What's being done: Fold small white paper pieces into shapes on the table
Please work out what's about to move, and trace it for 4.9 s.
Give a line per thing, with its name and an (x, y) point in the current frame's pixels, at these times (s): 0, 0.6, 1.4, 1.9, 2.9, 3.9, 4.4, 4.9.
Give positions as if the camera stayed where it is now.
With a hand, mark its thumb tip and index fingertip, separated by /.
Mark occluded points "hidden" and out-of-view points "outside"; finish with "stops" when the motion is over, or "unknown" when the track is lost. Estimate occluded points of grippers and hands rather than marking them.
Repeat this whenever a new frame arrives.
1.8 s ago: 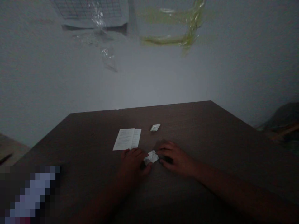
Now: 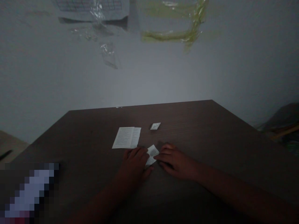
left hand: (148, 167)/(151, 158) (143, 166)/(151, 165) (143, 169)/(154, 168) (144, 167)/(154, 163) (146, 166)/(152, 161) (145, 165)/(151, 161) (146, 164)/(150, 163) (145, 164)/(150, 159)
right hand: (160, 163)/(152, 160) (160, 163)/(155, 163) (159, 162)/(158, 164) (159, 166)/(155, 166) (160, 172)/(154, 164) (159, 181)/(153, 162) stops

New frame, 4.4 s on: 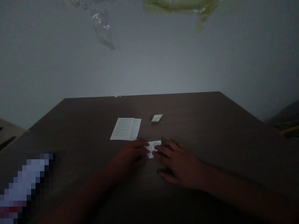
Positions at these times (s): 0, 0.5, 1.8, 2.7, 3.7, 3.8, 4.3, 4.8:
left hand: (145, 157)/(149, 156) (144, 157)/(150, 153) (144, 157)/(152, 149) (143, 158)/(152, 149) (147, 160)/(156, 152) (147, 160)/(156, 152) (148, 160)/(156, 152) (147, 159)/(153, 149)
right hand: (158, 175)/(152, 155) (158, 175)/(152, 155) (159, 172)/(153, 159) (158, 164)/(154, 155) (158, 152)/(156, 144) (159, 150)/(158, 142) (159, 153)/(158, 144) (157, 154)/(158, 146)

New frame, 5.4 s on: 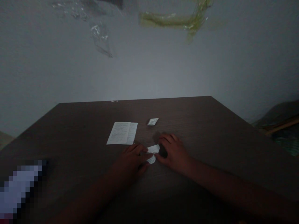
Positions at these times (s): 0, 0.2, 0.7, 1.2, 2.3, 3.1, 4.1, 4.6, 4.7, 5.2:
left hand: (145, 164)/(153, 157) (144, 163)/(153, 157) (145, 163)/(153, 157) (145, 163)/(153, 157) (145, 164)/(153, 157) (142, 165)/(151, 164) (138, 167)/(148, 168) (136, 169)/(150, 162) stops
right hand: (156, 154)/(156, 146) (158, 152)/(159, 146) (158, 154)/(157, 150) (159, 151)/(159, 148) (155, 159)/(157, 154) (159, 166)/(151, 164) (158, 163)/(151, 160) (155, 171)/(151, 155) (154, 174)/(151, 154) (151, 182)/(150, 153)

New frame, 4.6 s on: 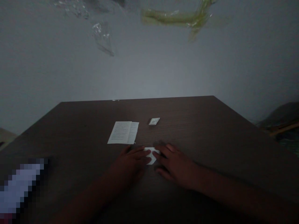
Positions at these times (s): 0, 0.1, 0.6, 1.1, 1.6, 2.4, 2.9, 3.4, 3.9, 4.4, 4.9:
left hand: (137, 169)/(151, 163) (137, 170)/(150, 163) (136, 169)/(151, 162) (144, 168)/(151, 163) (143, 164)/(151, 161) (143, 163)/(153, 156) stops
right hand: (156, 171)/(152, 155) (155, 174)/(152, 154) (152, 183)/(151, 153) (152, 184)/(152, 154) (152, 183)/(151, 154) (156, 162)/(152, 155) (153, 161)/(151, 155) (152, 162)/(150, 154) (157, 171)/(154, 168) (160, 165)/(161, 164) (161, 159)/(159, 157)

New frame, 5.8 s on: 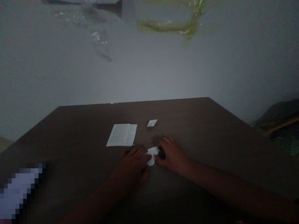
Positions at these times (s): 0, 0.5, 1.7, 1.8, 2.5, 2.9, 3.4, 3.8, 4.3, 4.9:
left hand: (145, 168)/(152, 159) (144, 167)/(152, 159) (137, 165)/(149, 160) (137, 164)/(149, 160) (142, 169)/(150, 158) (141, 166)/(149, 157) (139, 159)/(149, 156) (138, 162)/(147, 162) (142, 165)/(143, 168) (140, 168)/(144, 169)
right hand: (156, 156)/(158, 151) (157, 156)/(158, 151) (158, 166)/(149, 161) (159, 166)/(150, 162) (159, 167)/(149, 162) (158, 167)/(149, 162) (158, 167)/(150, 163) (158, 167)/(150, 163) (159, 169)/(153, 168) (160, 172)/(152, 170)

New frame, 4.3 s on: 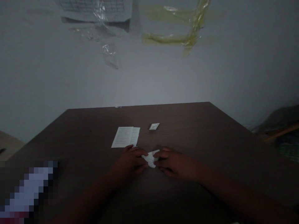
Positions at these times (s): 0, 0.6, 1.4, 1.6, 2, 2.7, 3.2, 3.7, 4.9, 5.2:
small white folded paper: (151, 158) (151, 159) (152, 158) (152, 160) (152, 160) (151, 160) (151, 159) (151, 160) (151, 165) (151, 165)
left hand: (144, 166)/(146, 169) (142, 168)/(146, 170) (146, 161)/(149, 160) (146, 160)/(149, 159) (146, 160)/(148, 160) (146, 160)/(148, 160) (145, 165)/(149, 160) (144, 166)/(149, 159) (145, 169)/(151, 167) (145, 170)/(152, 168)
right hand: (161, 170)/(155, 169) (162, 173)/(154, 171) (162, 173)/(155, 171) (161, 173)/(156, 173) (161, 173)/(156, 174) (160, 174)/(151, 172) (160, 174)/(151, 172) (158, 168)/(151, 164) (155, 162)/(154, 164) (155, 162)/(154, 164)

